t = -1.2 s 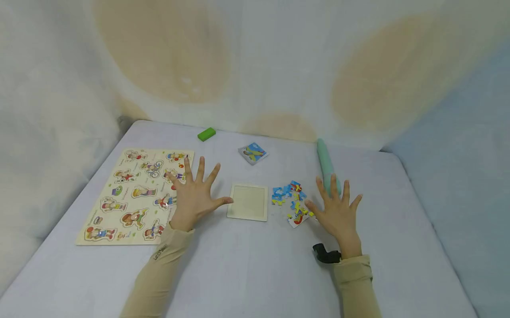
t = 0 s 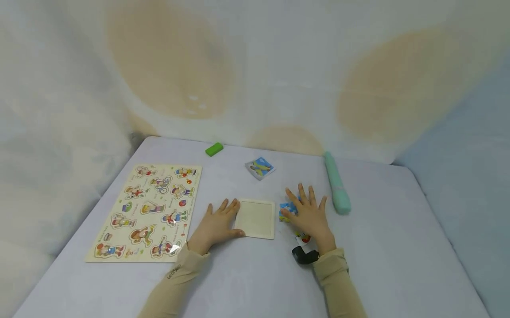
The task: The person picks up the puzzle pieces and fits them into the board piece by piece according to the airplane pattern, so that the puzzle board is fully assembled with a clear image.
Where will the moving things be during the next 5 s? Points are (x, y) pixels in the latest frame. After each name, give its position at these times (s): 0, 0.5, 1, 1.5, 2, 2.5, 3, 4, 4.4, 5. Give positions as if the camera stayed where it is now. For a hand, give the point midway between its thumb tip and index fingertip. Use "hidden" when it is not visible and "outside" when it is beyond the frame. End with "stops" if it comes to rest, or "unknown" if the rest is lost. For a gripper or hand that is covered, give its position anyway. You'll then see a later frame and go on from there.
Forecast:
blue sky corner puzzle piece: (284, 207) (286, 207) (279, 203) (246, 206) stops
blue sky edge puzzle piece: (292, 208) (292, 208) (292, 208) (292, 208) (292, 208) (292, 208) (290, 207) (285, 203) (253, 208) (253, 207)
right hand: (285, 201) (287, 207) (278, 205) (246, 208) (246, 209) (245, 203) (273, 194) (288, 199) (262, 204) (259, 204)

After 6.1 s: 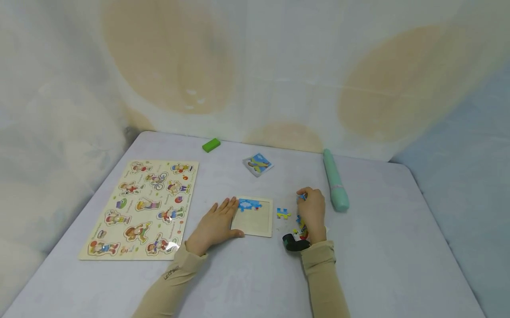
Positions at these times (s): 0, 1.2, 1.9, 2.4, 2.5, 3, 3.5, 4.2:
blue corner puzzle piece with red tail tip: (302, 197) (264, 207) stops
blue and yellow wing puzzle piece: (284, 213) (284, 213) (284, 213) (284, 211) (284, 212) (280, 208) (248, 211) (242, 213)
right hand: (299, 196) (266, 201) (276, 196) (283, 212) (283, 213) (281, 207) (252, 207) (245, 209)

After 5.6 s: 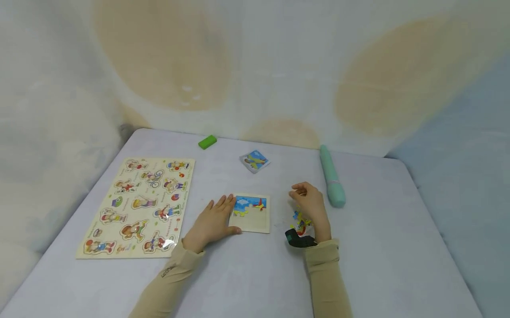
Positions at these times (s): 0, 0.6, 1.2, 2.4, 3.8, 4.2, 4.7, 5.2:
blue puzzle piece with red and yellow tail: hidden (301, 205) (278, 204) (260, 210) stops
yellow fuselage puzzle piece: (297, 216) (297, 216) hidden hidden (291, 216) (288, 207) (279, 200) (256, 213)
right hand: (291, 191) (299, 205) (280, 201) (263, 208) (291, 213) (286, 205) (279, 197) (258, 204)

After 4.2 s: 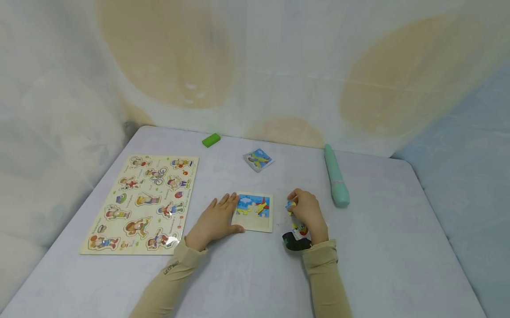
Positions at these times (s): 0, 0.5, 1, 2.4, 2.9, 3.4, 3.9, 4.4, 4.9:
yellow fuselage puzzle piece: (291, 207) (282, 200) (259, 212) (253, 210) stops
corner puzzle piece with red airplane nose: (302, 231) (302, 231) (302, 231) (302, 231) (301, 231) (299, 226) (296, 224) (294, 236) (292, 236)
right hand: (289, 204) (283, 197) (261, 203) (280, 207) (304, 222) (302, 227) (295, 223) (290, 231) (294, 235)

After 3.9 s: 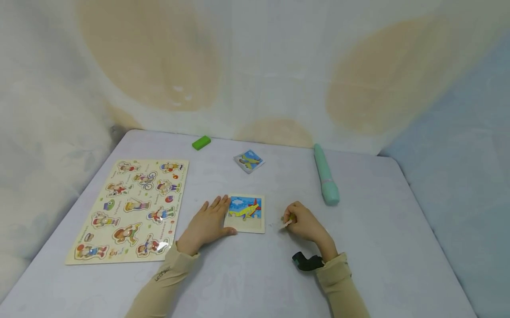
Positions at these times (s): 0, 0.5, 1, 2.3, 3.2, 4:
corner puzzle piece with red airplane nose: (288, 223) (286, 236) (285, 235) (283, 232) (251, 210) (235, 220)
right hand: (288, 223) (282, 231) (286, 235) (279, 230) (250, 207) (235, 218)

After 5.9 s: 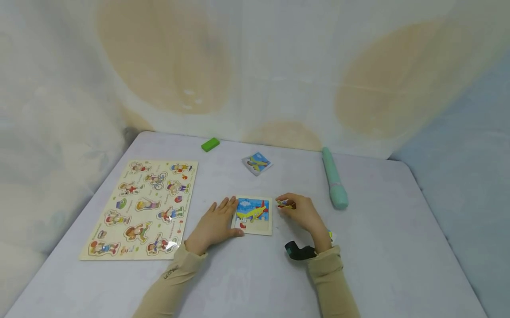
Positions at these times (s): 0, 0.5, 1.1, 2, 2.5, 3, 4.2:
yellow and white puzzle piece with red engine: (285, 205) (257, 220) (252, 223) stops
white corner puzzle piece with yellow wingtip: (331, 237) (331, 237) (331, 237) (331, 237) (331, 237) (325, 229) (284, 218)
right hand: (280, 206) (256, 218) (251, 222) (275, 214) (325, 217) (324, 228) (287, 215)

